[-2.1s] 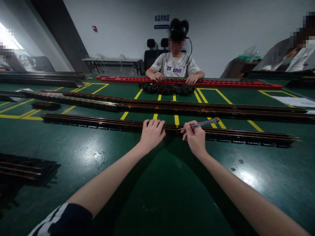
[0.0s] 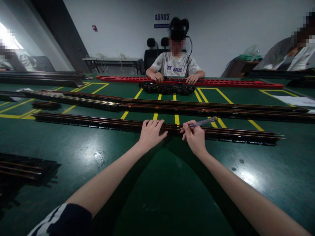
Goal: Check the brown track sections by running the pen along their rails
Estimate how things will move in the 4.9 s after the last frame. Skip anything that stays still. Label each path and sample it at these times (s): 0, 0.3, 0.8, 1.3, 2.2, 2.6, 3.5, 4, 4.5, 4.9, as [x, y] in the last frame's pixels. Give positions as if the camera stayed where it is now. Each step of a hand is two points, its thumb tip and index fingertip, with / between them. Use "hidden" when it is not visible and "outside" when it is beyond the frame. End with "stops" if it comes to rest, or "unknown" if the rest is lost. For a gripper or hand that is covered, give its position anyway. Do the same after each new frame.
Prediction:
long brown track section: [151, 127] [151, 127] [151, 127] [148, 127] [141, 127] [140, 127] stops
left hand: [166, 130]/[163, 121] [166, 129]/[163, 121] [165, 128]/[163, 121] [161, 128]/[164, 122] [156, 127]/[162, 121] [155, 127]/[162, 122] [163, 129]/[165, 122] stops

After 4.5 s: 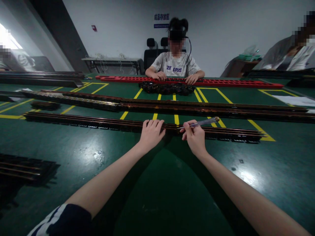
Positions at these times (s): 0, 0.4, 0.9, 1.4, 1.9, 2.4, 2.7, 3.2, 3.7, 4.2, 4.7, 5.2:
long brown track section: [138, 127] [138, 126] [134, 126] [130, 126] [128, 125] [126, 125] [126, 125] [126, 125] [126, 125] [123, 125] [119, 125] [118, 124]
left hand: [164, 128]/[163, 122] [164, 128]/[165, 122] [159, 128]/[165, 122] [157, 128]/[163, 121] [155, 128]/[162, 122] [155, 127]/[162, 122] [162, 129]/[163, 122] [165, 130]/[162, 122] [164, 128]/[163, 122] [161, 128]/[164, 122] [157, 128]/[164, 122] [157, 128]/[163, 122]

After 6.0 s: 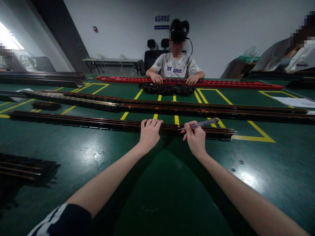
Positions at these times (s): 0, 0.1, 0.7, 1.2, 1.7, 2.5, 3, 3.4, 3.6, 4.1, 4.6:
long brown track section: [116, 125] [116, 125] [116, 124] [116, 125] [116, 125] [113, 125] [111, 124] [108, 124] stops
left hand: [155, 128]/[162, 123] [155, 128]/[162, 122] [158, 128]/[163, 122] [166, 131]/[163, 122] [166, 129]/[163, 122] [163, 129]/[164, 122] [160, 128]/[165, 123] stops

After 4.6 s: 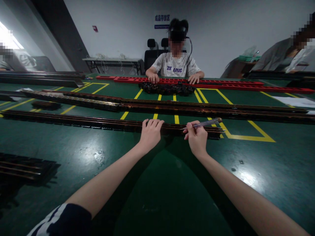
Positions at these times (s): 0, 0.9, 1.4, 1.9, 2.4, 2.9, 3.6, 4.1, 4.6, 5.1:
long brown track section: [107, 123] [107, 123] [103, 123] [103, 123] [103, 123] [100, 122] [97, 122] stops
left hand: [158, 128]/[164, 122] [157, 128]/[164, 122] [156, 127]/[162, 122] [166, 130]/[163, 122] [164, 129]/[164, 122] [161, 128]/[164, 122] [157, 128]/[164, 122] stops

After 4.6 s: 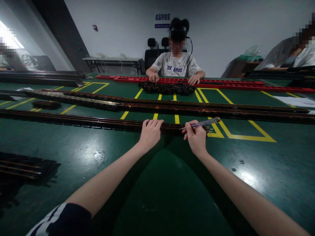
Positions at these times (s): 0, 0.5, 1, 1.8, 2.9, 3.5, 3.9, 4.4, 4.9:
long brown track section: [96, 122] [96, 122] [96, 122] [95, 122] [92, 121] [92, 121] [91, 121] [87, 121] [86, 121]
left hand: [158, 128]/[163, 122] [158, 127]/[163, 122] [157, 128]/[163, 122] [157, 128]/[164, 122] [164, 131]/[165, 122] [165, 129]/[164, 122] [164, 128]/[166, 122] [159, 128]/[165, 122] [159, 128]/[164, 122]

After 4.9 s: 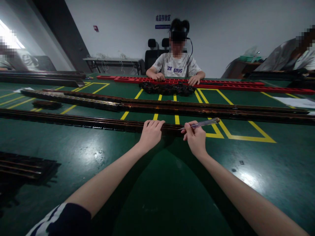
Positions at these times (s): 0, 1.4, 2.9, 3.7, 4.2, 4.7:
long brown track section: [86, 121] [86, 121] [82, 120] [79, 121] stops
right hand: [185, 122]/[185, 128] [190, 122]/[190, 128] [184, 123]/[184, 129] [185, 122]/[185, 129] [188, 122]/[187, 128] [191, 121]/[191, 129]

